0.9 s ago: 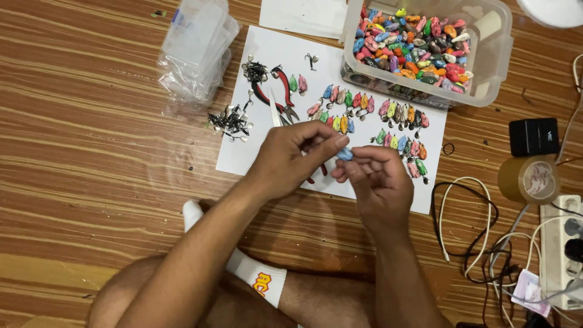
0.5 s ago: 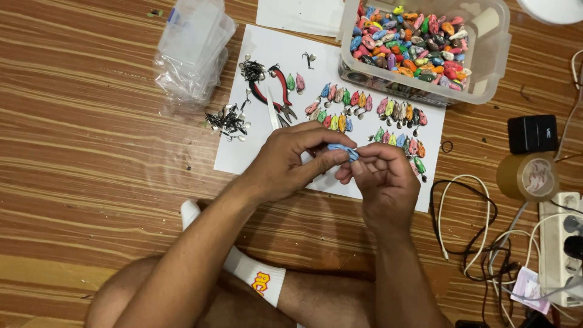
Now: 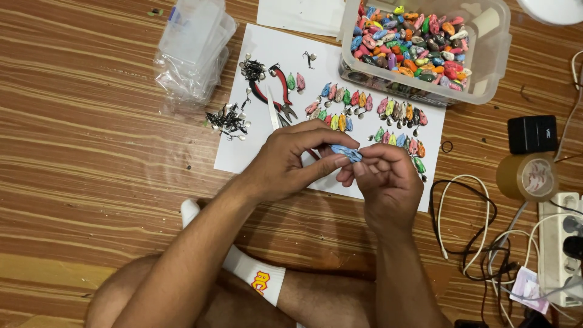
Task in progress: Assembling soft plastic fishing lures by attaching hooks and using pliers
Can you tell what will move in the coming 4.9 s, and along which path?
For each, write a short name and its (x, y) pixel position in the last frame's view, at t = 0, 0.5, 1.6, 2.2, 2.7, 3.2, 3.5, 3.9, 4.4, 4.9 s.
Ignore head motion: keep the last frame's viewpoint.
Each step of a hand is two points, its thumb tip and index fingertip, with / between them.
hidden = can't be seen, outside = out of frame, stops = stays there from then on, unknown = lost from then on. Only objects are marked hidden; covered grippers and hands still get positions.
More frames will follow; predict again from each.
blue soft plastic lure: (346, 153) (343, 147) (345, 143) (336, 150) (339, 160) (348, 168) (351, 177) (347, 179) (346, 177) (334, 171)
red-handled needle-nose pliers: (312, 154) (312, 154) (312, 154) (307, 156) (369, 174) (407, 211) (396, 216) (390, 214) (391, 208) (381, 197)
left hand: (343, 163)/(354, 144) (332, 147)/(342, 129) (334, 146)/(343, 130) (338, 168)/(343, 137) (341, 173)/(351, 150) (346, 191)/(356, 164) (349, 196)/(357, 173) (347, 199)/(348, 181) (345, 200)/(345, 181) (335, 184)/(334, 172)
right hand: (359, 163)/(367, 151) (346, 167)/(360, 154) (345, 163)/(361, 149) (298, 175)/(309, 153) (376, 195)/(359, 168) (412, 201)/(407, 185) (409, 208)/(405, 198) (406, 208)/(400, 194) (404, 200)/(406, 195) (395, 186)/(397, 183)

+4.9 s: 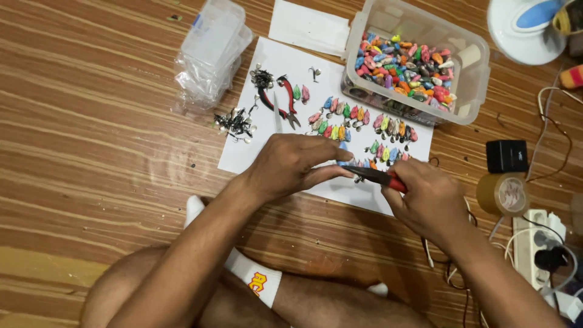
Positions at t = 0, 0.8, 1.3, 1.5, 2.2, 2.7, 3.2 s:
blue soft plastic lure: (343, 159) (352, 155) (351, 156) (351, 158) (343, 160) (344, 156) (360, 146)
red-handled needle-nose pliers: (386, 179) (400, 178) (400, 177) (401, 178) (396, 173) (394, 174) (416, 179)
left hand: (344, 171)/(344, 159) (350, 176)/(357, 154) (349, 180)/(355, 157) (350, 180)/(354, 159) (345, 174)/(339, 162) (348, 171)/(344, 156) (349, 152)/(366, 141)
right hand: (390, 183)/(393, 180) (409, 187)/(401, 168) (410, 184)/(406, 170) (409, 181)/(409, 169) (409, 160)/(420, 161) (398, 178)/(403, 165) (370, 170)/(383, 158)

